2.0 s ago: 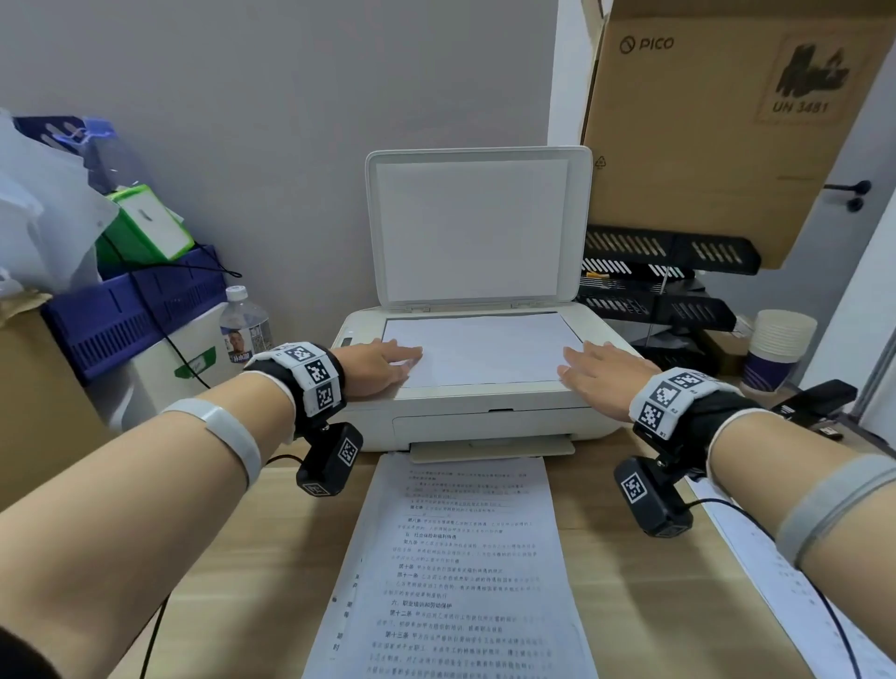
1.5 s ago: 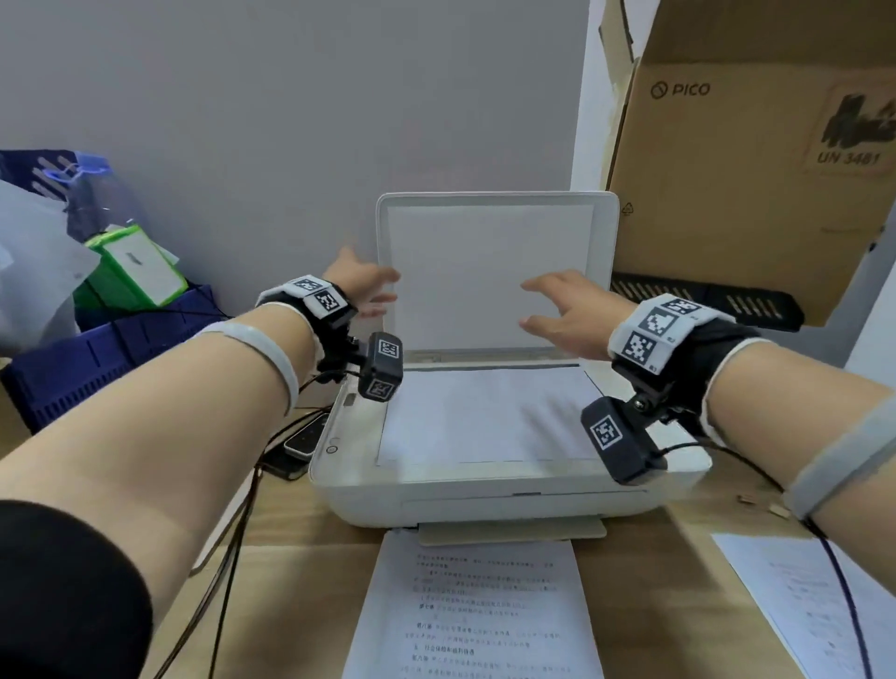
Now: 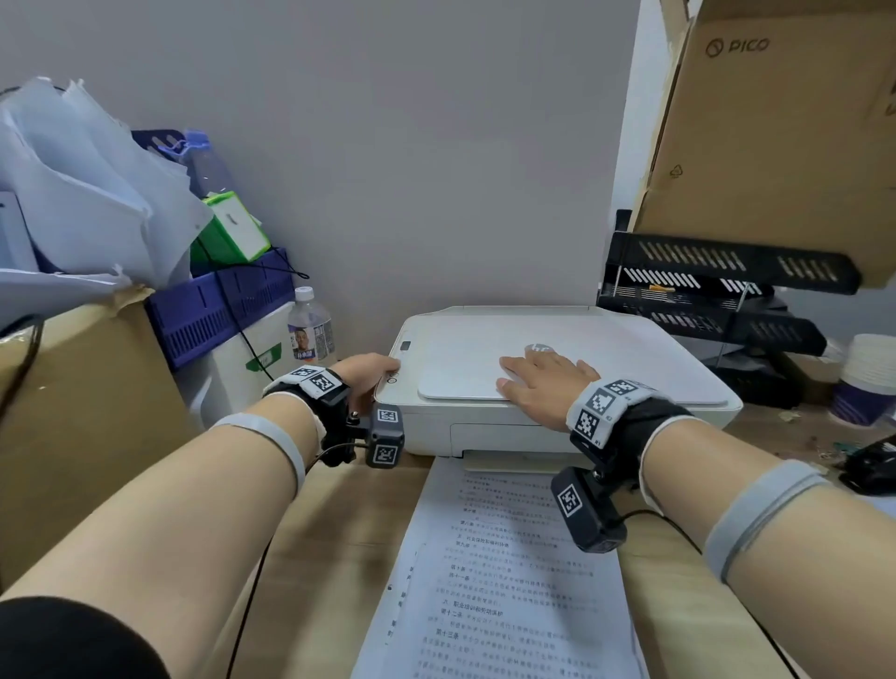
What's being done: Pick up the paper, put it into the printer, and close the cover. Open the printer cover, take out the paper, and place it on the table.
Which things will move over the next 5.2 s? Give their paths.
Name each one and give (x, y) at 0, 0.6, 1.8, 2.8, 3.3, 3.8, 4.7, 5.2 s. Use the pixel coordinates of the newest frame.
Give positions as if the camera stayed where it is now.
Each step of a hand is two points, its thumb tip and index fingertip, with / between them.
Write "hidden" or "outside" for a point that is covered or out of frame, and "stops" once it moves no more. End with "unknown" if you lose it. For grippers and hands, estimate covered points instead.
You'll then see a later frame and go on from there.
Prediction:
white printer cover: (560, 356) (560, 356) (560, 356) (560, 356) (560, 356) (560, 356) (565, 319) (549, 236)
left hand: (401, 369)/(401, 383) (391, 370)/(405, 362) (383, 375)/(406, 363) (399, 380)/(403, 361) (396, 376)/(404, 360) (385, 384)/(400, 382) (425, 305)/(422, 302) (435, 207)/(435, 198)
right hand: (503, 382)/(506, 381) (503, 380)/(504, 361) (502, 383)/(504, 361) (504, 382)/(505, 361) (504, 382)/(505, 360) (489, 393)/(505, 363) (503, 323)/(510, 308) (514, 340)/(508, 330)

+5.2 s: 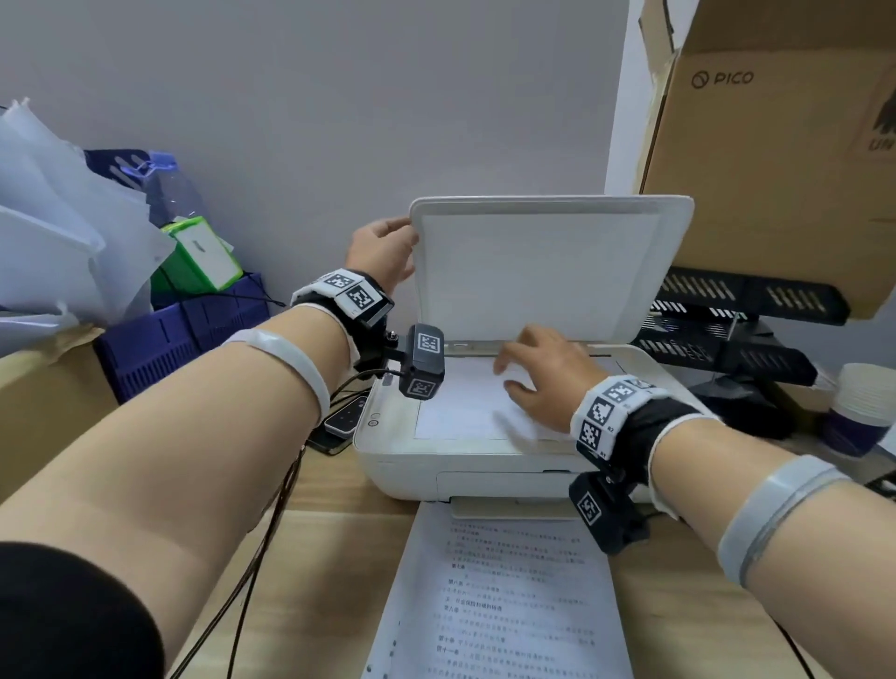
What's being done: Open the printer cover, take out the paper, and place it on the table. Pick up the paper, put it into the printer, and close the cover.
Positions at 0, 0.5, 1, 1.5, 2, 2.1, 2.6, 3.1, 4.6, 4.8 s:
printed paper sheet: (504, 402) (522, 394) (534, 414) (703, 365) outside outside outside stops
printed paper sheet: (504, 595) (504, 595) (504, 595) (504, 595) (504, 595) (504, 595) (504, 595) (508, 645) (581, 428) (563, 541)
left hand: (419, 238)/(419, 228) (447, 238)/(444, 221) (470, 302)/(471, 304) (575, 305)/(563, 320) (841, 490)/(852, 461) (857, 512)/(879, 492) (752, 569)/(755, 561) (508, 566)/(518, 555) (490, 345)/(468, 289) (499, 491)/(494, 459)
right hand: (504, 379)/(497, 368) (527, 401)/(524, 393) (543, 458)/(546, 406) (777, 356)/(825, 387) outside outside (823, 636)/(833, 641) (585, 638)/(637, 642) (690, 400)/(701, 420) (661, 550)/(678, 558)

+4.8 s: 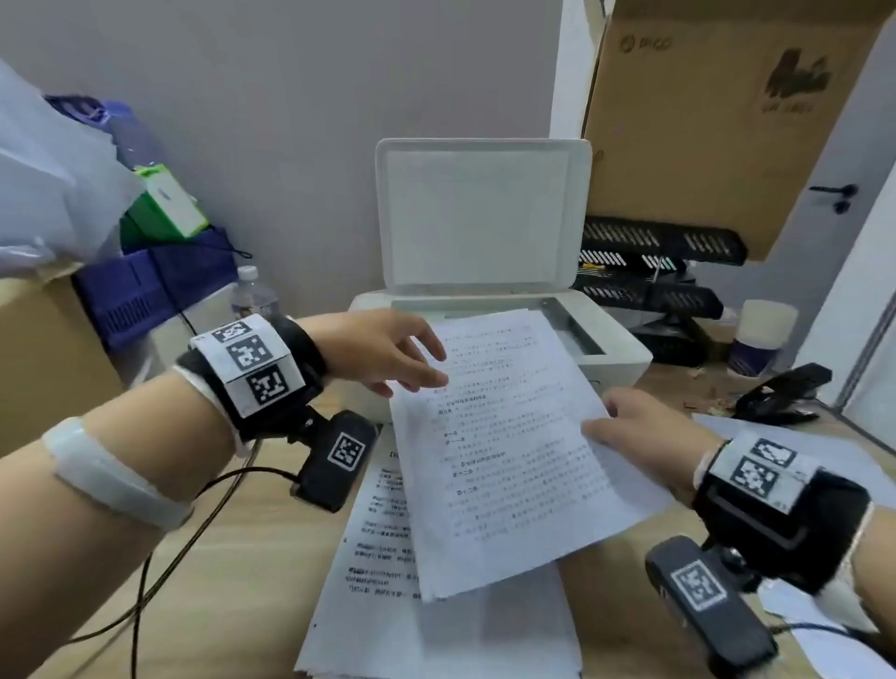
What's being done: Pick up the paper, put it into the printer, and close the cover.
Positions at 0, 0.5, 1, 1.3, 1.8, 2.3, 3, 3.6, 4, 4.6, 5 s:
white printer cover: (483, 216) (483, 216) (483, 216) (483, 216) (483, 216) (483, 216) (483, 216) (478, 215) (487, 290) (503, 323) (503, 323)
printed paper sheet: (511, 445) (478, 515) (549, 525) (548, 407) (512, 239) (479, 327) (473, 318) (473, 318) (473, 318) hidden hidden
left hand: (449, 377)/(446, 359) (421, 502)/(419, 471) (430, 479)/(420, 437) (487, 329)/(483, 259) (418, 211)/(423, 206) (421, 343)/(417, 348) (400, 247)/(386, 238) (389, 221)/(390, 220) (356, 322)/(370, 300) (336, 346)/(365, 328) (334, 349)/(353, 335)
right hand: (579, 426)/(593, 432) (539, 514)/(558, 543) (599, 468)/(605, 467) (598, 320)/(583, 319) (615, 212)/(586, 204) (549, 345)/(559, 350) (508, 297)/(511, 271) (468, 199)/(459, 134) (444, 311)/(432, 301) (443, 345)/(440, 330) (442, 347)/(439, 332)

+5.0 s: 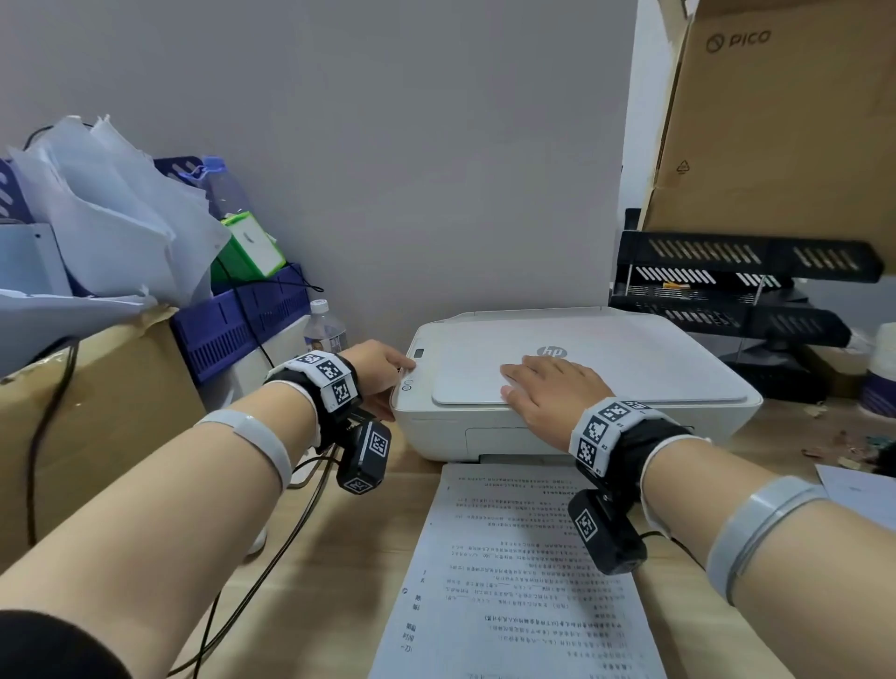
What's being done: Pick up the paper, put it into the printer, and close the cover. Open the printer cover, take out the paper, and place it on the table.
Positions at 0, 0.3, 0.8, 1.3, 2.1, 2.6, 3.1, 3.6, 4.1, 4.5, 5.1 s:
white printer cover: (577, 358) (577, 358) (577, 358) (577, 358) (577, 358) (577, 358) (577, 358) (577, 358) (577, 358) (573, 351) (564, 254)
left hand: (398, 385)/(417, 369) (403, 386)/(417, 366) (401, 390)/(421, 369) (402, 391)/(420, 371) (399, 393)/(421, 374) (397, 387)/(420, 372) (397, 386)/(421, 371) (398, 381)/(419, 369) (412, 373)/(431, 369) (459, 358)/(453, 356) (423, 228)/(431, 223)
right hand: (509, 384)/(505, 366) (510, 385)/(506, 367) (510, 386)/(506, 366) (510, 385)/(506, 366) (510, 385)/(506, 366) (509, 386)/(506, 366) (509, 386)/(505, 366) (509, 387)/(506, 366) (506, 387)/(505, 367) (498, 401)/(511, 369) (549, 279)/(542, 254)

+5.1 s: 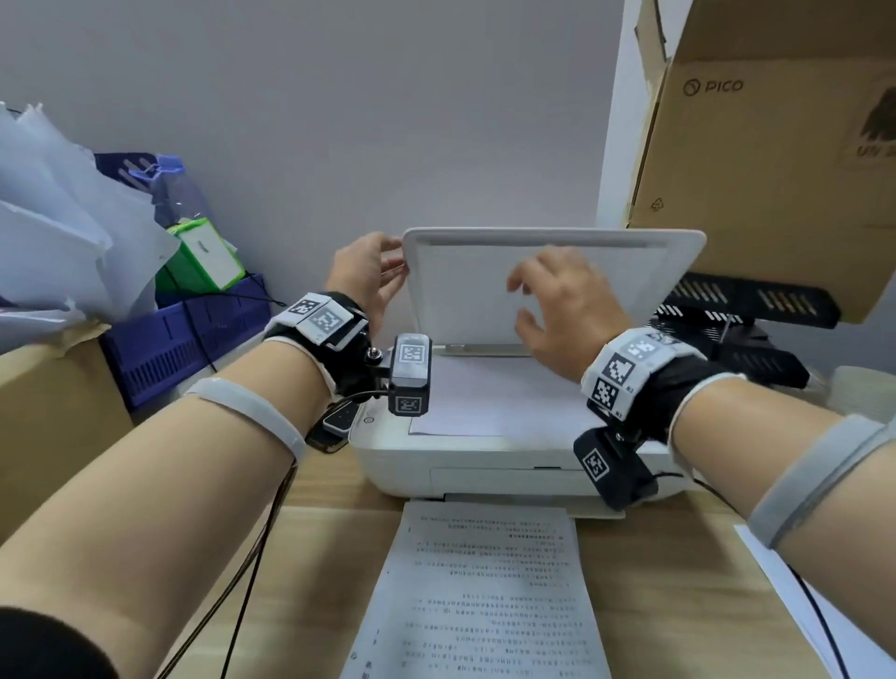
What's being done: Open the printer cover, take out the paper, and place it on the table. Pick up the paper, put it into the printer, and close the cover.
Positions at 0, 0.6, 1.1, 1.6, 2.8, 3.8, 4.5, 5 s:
white printer cover: (539, 288) (525, 266) stops
printed paper sheet: (504, 398) (516, 393) (510, 418) (778, 375) (824, 556) stops
printed paper sheet: (483, 594) (483, 594) (483, 594) (483, 594) (483, 594) (531, 411) (542, 381) (530, 395)
left hand: (393, 252)/(402, 247) (439, 250)/(434, 222) (487, 305)/(494, 319) (641, 328)/(637, 318) (686, 547)/(693, 546) (459, 328)/(434, 350) (454, 390)/(480, 384) (472, 422)/(469, 406)
right hand: (522, 315)/(516, 289) (509, 414)/(523, 394) (581, 430)/(562, 422) outside (634, 613)/(662, 637) (668, 349)/(672, 365) (645, 406)/(627, 406) (635, 425)/(616, 413)

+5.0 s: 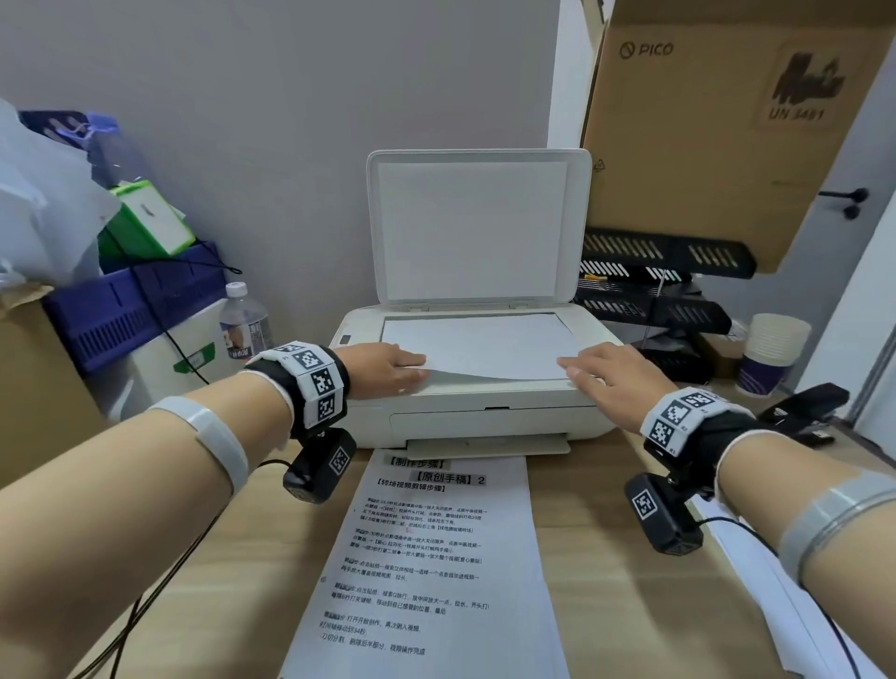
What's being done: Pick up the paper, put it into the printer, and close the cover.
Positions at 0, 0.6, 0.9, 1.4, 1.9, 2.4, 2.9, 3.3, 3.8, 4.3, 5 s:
white printer cover: (479, 227) (479, 227) (479, 227) (479, 227) (478, 229) (482, 315) (498, 344) stops
left hand: (427, 370)/(426, 357) (406, 367)/(421, 360) (398, 370)/(420, 358) (379, 240)/(352, 211) (384, 226)/(376, 228) (347, 335)/(359, 322) (324, 378)/(341, 354) stops
right hand: (574, 366)/(560, 358) (585, 368)/(573, 366) (585, 364)/(572, 361) (481, 267)/(480, 250) (456, 220)/(454, 149) (435, 335)/(423, 321) (430, 372)/(423, 354) stops

